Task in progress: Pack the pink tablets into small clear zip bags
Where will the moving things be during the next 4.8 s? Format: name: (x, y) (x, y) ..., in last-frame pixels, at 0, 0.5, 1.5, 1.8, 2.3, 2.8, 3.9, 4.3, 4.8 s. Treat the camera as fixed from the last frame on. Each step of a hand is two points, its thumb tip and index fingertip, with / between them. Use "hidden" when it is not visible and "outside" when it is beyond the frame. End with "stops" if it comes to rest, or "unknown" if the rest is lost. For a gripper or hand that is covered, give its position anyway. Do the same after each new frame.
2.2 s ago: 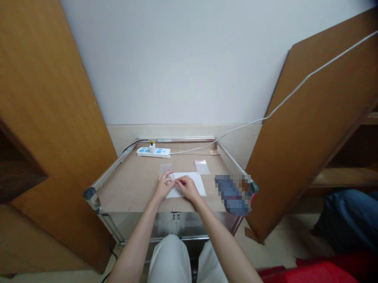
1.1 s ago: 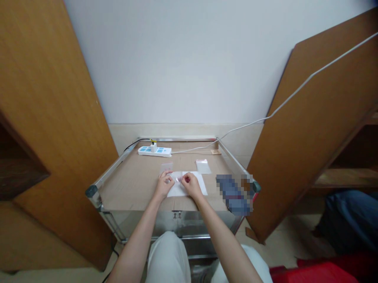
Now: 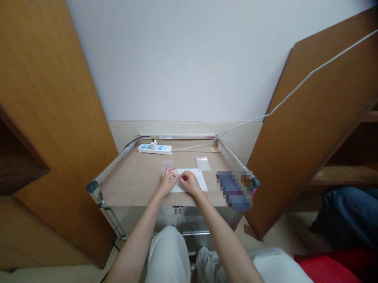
left hand: (176, 177)/(177, 179) (173, 176)/(174, 179) (177, 182)/(181, 169) (177, 182)/(179, 170) (176, 180)/(176, 170) (179, 178)/(174, 167) (178, 180)/(175, 169) stops
right hand: (181, 178)/(180, 179) (182, 176)/(183, 177) (176, 180)/(177, 173) (176, 181)/(175, 172) (188, 170)/(187, 171) (195, 177)/(194, 178) (195, 179)/(193, 179) (191, 173)/(190, 173) (184, 174)/(182, 174)

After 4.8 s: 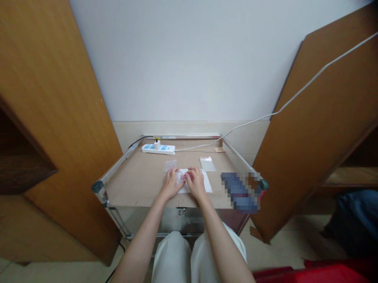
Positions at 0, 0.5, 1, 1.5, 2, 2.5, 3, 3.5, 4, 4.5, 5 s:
right hand: (188, 175)/(186, 174) (200, 178)/(198, 179) (185, 176)/(184, 175) (199, 178)/(196, 175) (194, 173)/(194, 172) (194, 174)/(192, 173) (196, 180)/(195, 180) (197, 180)/(198, 177) (193, 176)/(193, 175) (193, 176)/(191, 174) (200, 179)/(197, 178)

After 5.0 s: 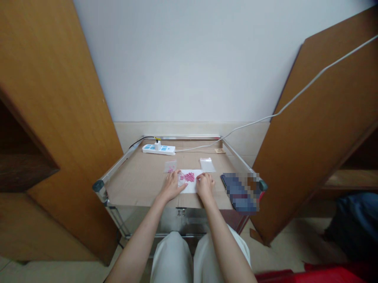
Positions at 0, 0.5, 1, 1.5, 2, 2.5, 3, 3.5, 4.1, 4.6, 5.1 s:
right hand: (200, 180)/(197, 179) (187, 178)/(186, 177) (196, 177)/(194, 175) (195, 177)/(193, 176) (191, 175)/(190, 174) (189, 177)/(188, 176) (194, 180)/(194, 179) (196, 180)/(195, 180) (195, 177)/(194, 177) (185, 179)/(184, 179) (183, 179)/(184, 179)

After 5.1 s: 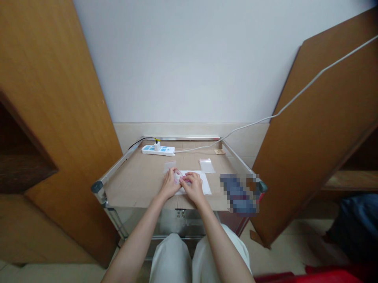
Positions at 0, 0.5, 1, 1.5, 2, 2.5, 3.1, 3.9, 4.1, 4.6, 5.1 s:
small clear zip bag: (178, 178) (182, 175) (183, 181) (183, 181) (183, 183) stops
left hand: (182, 181)/(178, 170) (186, 180)/(181, 165) (182, 173)/(183, 175) (181, 172)/(182, 173) (181, 174)/(182, 176) stops
right hand: (181, 180)/(183, 180) (190, 174)/(188, 175) (191, 172)/(189, 173) (190, 171)/(189, 173) (190, 172)/(189, 175) (189, 173)/(188, 177) (185, 176)/(185, 177) stops

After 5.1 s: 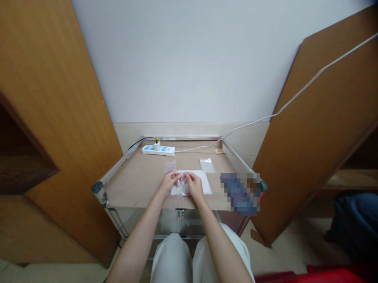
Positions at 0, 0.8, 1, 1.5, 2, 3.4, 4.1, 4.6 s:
small clear zip bag: (181, 185) (181, 183) (184, 179) (185, 174) (185, 173) (171, 167) stops
left hand: (182, 176)/(182, 177) (181, 175)/(181, 174) (179, 173)/(181, 173) (180, 173)/(179, 174) (188, 182)/(183, 169) (176, 171)/(169, 166) (171, 170)/(169, 168) (173, 173)/(173, 171)
right hand: (187, 174)/(183, 177) (188, 174)/(184, 175) (192, 171)/(187, 172) (193, 171)/(191, 168) (193, 171)/(190, 170) (191, 172)/(188, 171) (192, 173)/(190, 172) (203, 169)/(207, 166)

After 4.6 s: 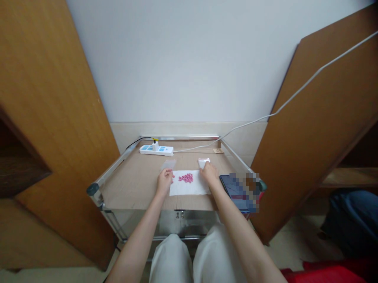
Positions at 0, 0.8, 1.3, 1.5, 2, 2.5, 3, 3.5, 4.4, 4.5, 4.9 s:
small clear zip bag: (204, 164) (204, 163) (205, 162) (204, 156) (182, 170) (182, 174) (178, 177) (178, 177) (179, 180) stops
left hand: (172, 173)/(172, 172) (172, 174)/(173, 171) (173, 173)/(172, 171) (173, 172)/(173, 171) (177, 172)/(179, 175) (173, 174)/(175, 176) (172, 173)/(169, 176) (177, 175)/(177, 178) (179, 178)/(178, 181) stops
right hand: (203, 169)/(207, 165) (203, 168)/(206, 167) (209, 162)/(209, 163) (204, 159)/(203, 160) (187, 174)/(185, 174) (190, 172)/(187, 173) (186, 175)/(184, 179) (183, 177)/(181, 179) (182, 179)/(180, 180) stops

